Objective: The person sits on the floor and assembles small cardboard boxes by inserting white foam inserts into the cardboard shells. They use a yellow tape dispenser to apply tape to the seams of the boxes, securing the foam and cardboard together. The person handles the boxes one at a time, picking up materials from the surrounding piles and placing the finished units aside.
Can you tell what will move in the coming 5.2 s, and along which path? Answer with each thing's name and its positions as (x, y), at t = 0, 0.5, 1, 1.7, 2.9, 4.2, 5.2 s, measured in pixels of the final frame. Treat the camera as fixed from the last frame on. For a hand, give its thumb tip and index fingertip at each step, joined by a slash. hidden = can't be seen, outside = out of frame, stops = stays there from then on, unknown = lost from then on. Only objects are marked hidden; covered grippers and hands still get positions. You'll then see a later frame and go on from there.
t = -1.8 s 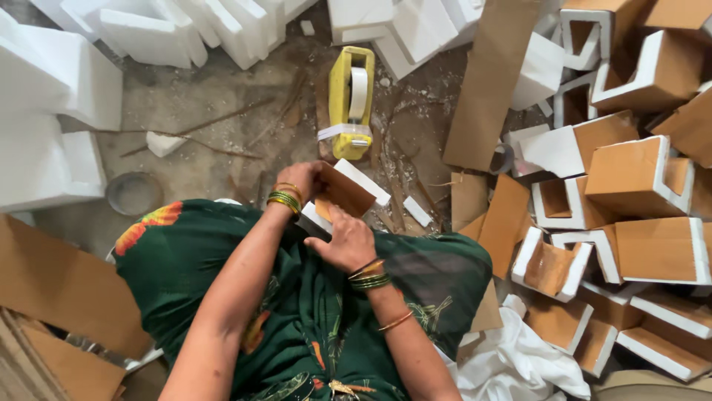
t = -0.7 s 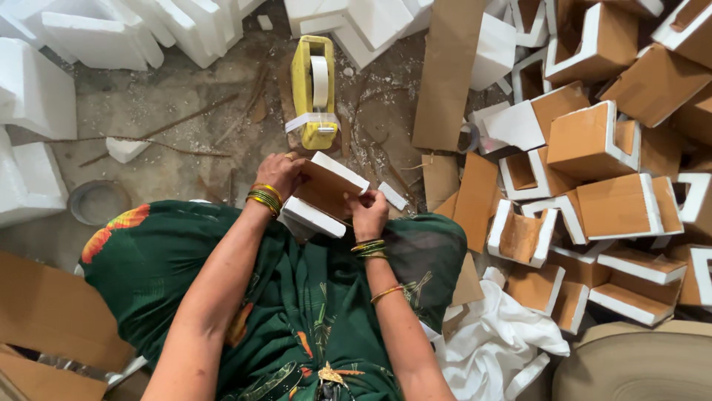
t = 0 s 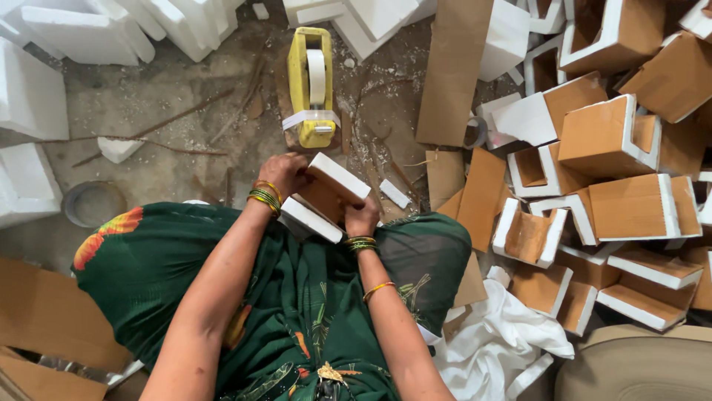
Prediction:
white U-shaped foam insert with cardboard lining: (325, 197) (325, 186) (321, 185) (329, 198) (476, 153) (349, 173) (342, 210)
long brown cardboard strip: (454, 69) (454, 69) (454, 69) (454, 69) (390, 176) (343, 180) (326, 212)
left hand: (312, 177)/(303, 168) (311, 178)/(296, 153) (301, 178)/(295, 160) (315, 182)/(306, 160) (316, 188)/(311, 162) (284, 157)/(305, 172) (307, 184)/(323, 198)
right hand: (342, 198)/(354, 203) (336, 184)/(351, 170) (305, 223)/(322, 195) (328, 236)/(318, 217) (449, 177)/(467, 171) (307, 201)/(330, 185) (307, 265)/(333, 235)

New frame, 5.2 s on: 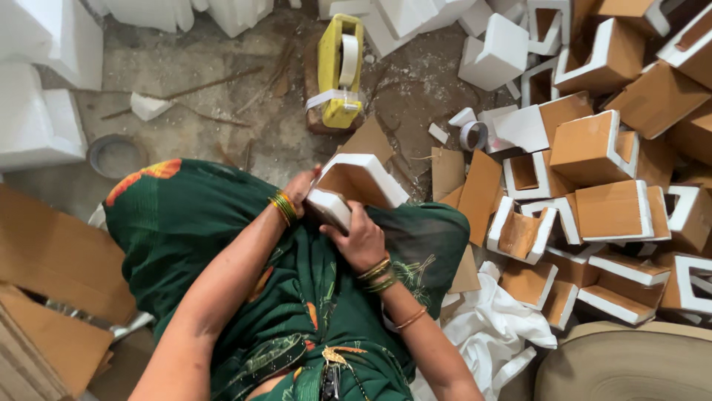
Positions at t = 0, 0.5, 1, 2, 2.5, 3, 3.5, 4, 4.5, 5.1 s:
white U-shaped foam insert with cardboard lining: (354, 189) (353, 192) (351, 187) (342, 173) (332, 166) (340, 165) (339, 158) (338, 165) (333, 168) (328, 174)
long brown cardboard strip: (358, 167) (356, 171) (359, 165) (343, 173) (334, 168) (335, 190) (335, 183) (331, 192) (326, 193) (324, 193)
left hand: (320, 167)/(332, 182) (307, 160)/(332, 181) (321, 168)/(323, 176) (341, 143)/(345, 143) (341, 146)/(327, 134) (344, 135)/(337, 127) (342, 128)/(334, 128) (341, 130)/(330, 131) (333, 146)/(342, 131) (324, 151)/(334, 135)
right hand: (323, 228)/(348, 205) (332, 219)/(344, 202) (316, 225)/(337, 197) (341, 208)/(334, 191) (321, 196)/(329, 174) (354, 157)/(365, 135) (325, 224)/(354, 163) (350, 155)/(371, 126) (350, 152)/(354, 135) (355, 112)/(354, 111)

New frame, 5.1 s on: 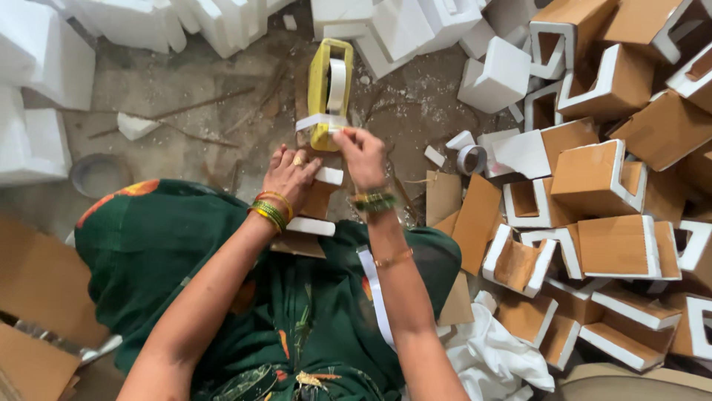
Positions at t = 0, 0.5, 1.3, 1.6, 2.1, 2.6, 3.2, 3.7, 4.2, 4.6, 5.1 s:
white U-shaped foam insert with cardboard lining: (311, 200) (313, 196) (315, 201) (314, 211) (312, 199) (325, 198) (329, 191) (325, 197) (323, 209) (325, 210) (333, 192)
long brown cardboard strip: (304, 223) (304, 222) (307, 227) (306, 237) (305, 226) (315, 226) (321, 220) (316, 222) (317, 231) (319, 232) (324, 196)
left hand: (307, 177)/(317, 159) (318, 192)/(314, 163) (315, 183)/(313, 160) (305, 182)/(310, 153) (289, 180)/(294, 149) (298, 174)/(310, 154) (298, 175)/(308, 151) (313, 178)/(311, 154) (309, 186)/(312, 158) (312, 190)/(307, 167) (314, 188)/(276, 166)
right hand: (339, 137)/(339, 135) (326, 197)/(325, 191) (327, 176)/(326, 174) (349, 179)/(353, 159) (322, 192)/(329, 169) (363, 141)/(363, 131) (318, 185)/(320, 184) (324, 188)/(329, 189) (322, 159)/(338, 149) (322, 170)/(323, 158) (341, 176)/(365, 173)

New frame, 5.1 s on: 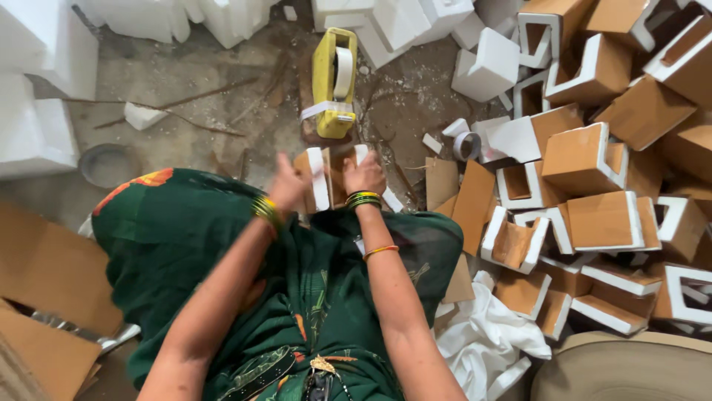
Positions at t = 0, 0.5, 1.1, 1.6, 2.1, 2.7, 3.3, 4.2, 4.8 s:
white U-shaped foam insert with cardboard lining: (337, 176) (337, 188) (326, 179) (327, 181) (326, 185) (323, 189) (332, 190) stops
left hand: (320, 171)/(280, 153) (320, 168)/(333, 146) (321, 159)/(329, 138) (325, 161)/(332, 147) (337, 174)/(323, 146) (323, 161)/(318, 145) (325, 154)/(327, 145) (318, 166)/(325, 146) (323, 167)/(319, 150)
right hand: (344, 160)/(367, 156) (351, 176)/(356, 141) (341, 165)/(343, 144) (347, 108)/(349, 104) (335, 181)/(333, 178) (335, 142)/(336, 150) (351, 180)/(358, 149) (345, 116)/(346, 112) (326, 180)/(329, 180)

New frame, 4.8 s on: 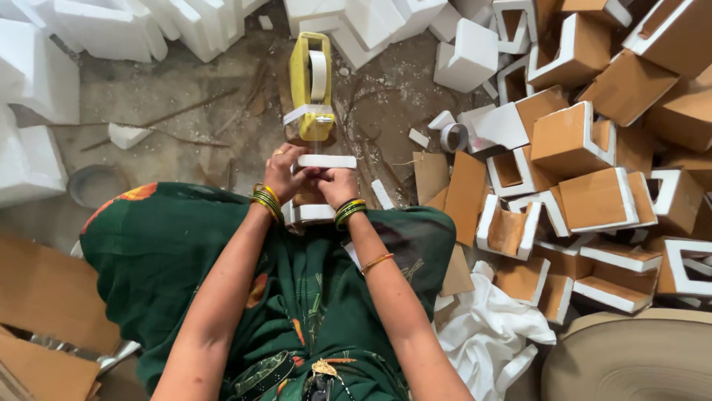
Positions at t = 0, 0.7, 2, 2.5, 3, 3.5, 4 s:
white U-shaped foam insert with cardboard lining: (319, 189) (325, 189) (319, 183) (317, 162) (308, 159) (312, 155) (326, 172)
long brown cardboard strip: (319, 194) (326, 191) (320, 186) (298, 161) (293, 161) (313, 161) (319, 173)
left hand: (311, 169)/(306, 153) (312, 171)/(310, 151) (302, 183)/(282, 170) (298, 184)/(273, 171) (291, 180)/(265, 167) (296, 178)/(288, 176) (276, 184)/(282, 168)
right hand: (316, 182)/(319, 182) (315, 152)/(323, 150) (332, 130)/(330, 127) (314, 194)/(315, 183) (301, 228)/(302, 218) (313, 196)/(314, 192) (372, 137)/(348, 143)

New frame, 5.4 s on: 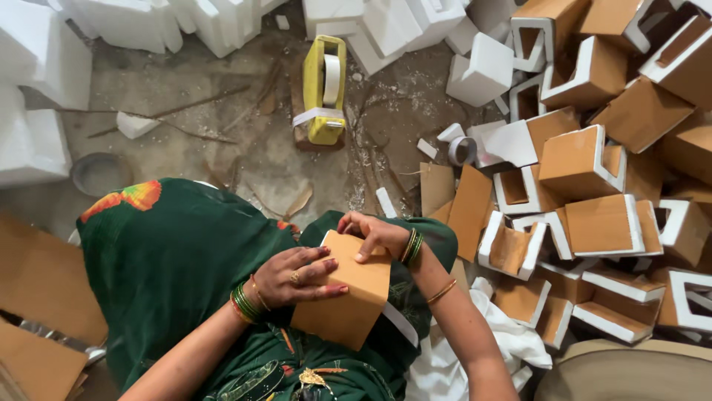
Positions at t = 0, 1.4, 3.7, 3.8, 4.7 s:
white U-shaped foam insert with cardboard lining: (345, 284) (327, 234) hidden hidden hidden
long brown cardboard strip: (343, 292) (327, 234) hidden hidden hidden
long brown cardboard strip: (47, 281) (47, 281) (301, 192) (301, 185) (289, 164)
plain white U-shaped foam insert: hidden hidden hidden (43, 25) (341, 175)
left hand: (316, 285)/(344, 286) (297, 231)/(278, 203) unknown
right hand: (359, 260)/(338, 233) (341, 235)/(363, 178) (374, 214)/(385, 187) (377, 204)/(389, 176) (325, 176)/(349, 164)

